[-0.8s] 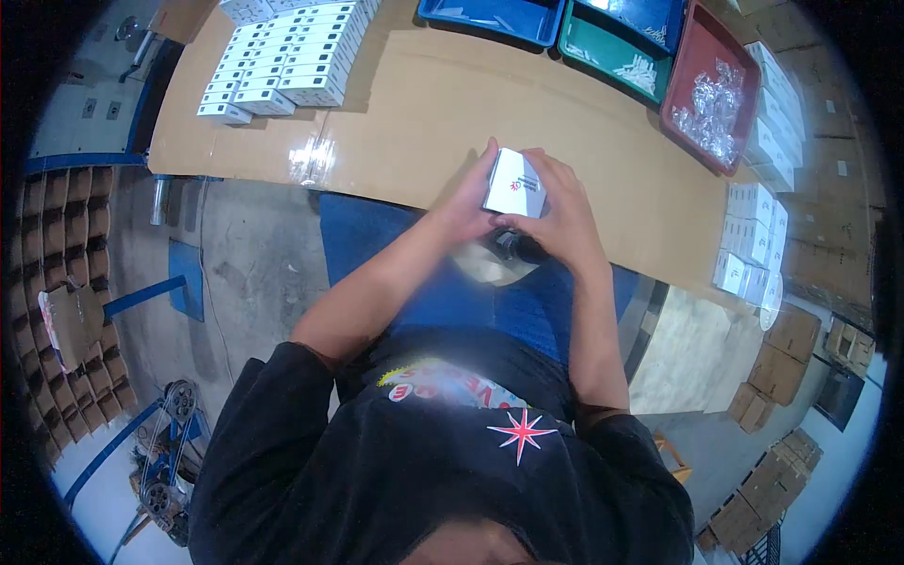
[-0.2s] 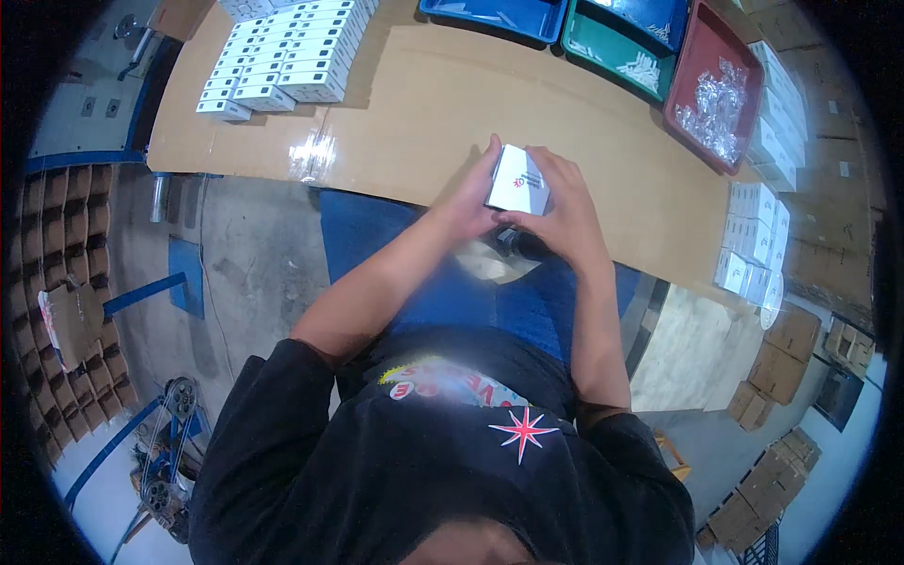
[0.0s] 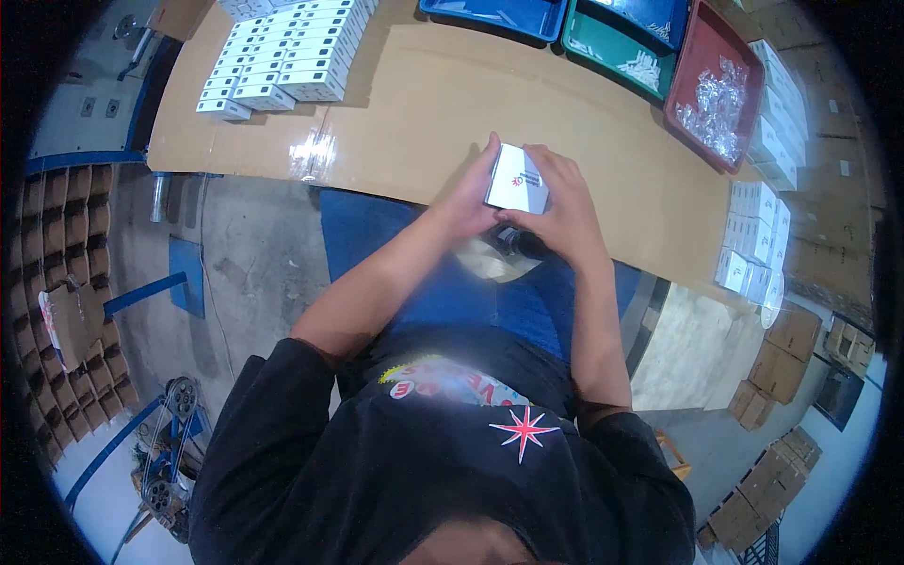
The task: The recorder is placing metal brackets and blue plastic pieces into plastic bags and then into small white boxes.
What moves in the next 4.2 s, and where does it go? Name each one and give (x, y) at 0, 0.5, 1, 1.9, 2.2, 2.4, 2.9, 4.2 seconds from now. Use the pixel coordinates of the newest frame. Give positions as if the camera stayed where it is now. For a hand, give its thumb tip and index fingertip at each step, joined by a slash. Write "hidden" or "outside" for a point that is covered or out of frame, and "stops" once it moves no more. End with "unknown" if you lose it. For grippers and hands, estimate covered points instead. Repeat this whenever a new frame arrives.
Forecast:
left hand: (490, 133)/(537, 153) (499, 142)/(533, 154) (510, 167)/(534, 146) (504, 147)/(507, 152) (508, 151)/(510, 156) (514, 158)/(518, 162) (518, 161)/(520, 163) (497, 145)/(530, 138)
right hand: (509, 216)/(527, 151) (506, 214)/(523, 150) (527, 178)/(539, 164) (529, 178)/(521, 172) (538, 172)/(528, 169) (548, 170)/(537, 166) (557, 171)/(541, 165) (552, 162)/(566, 163)

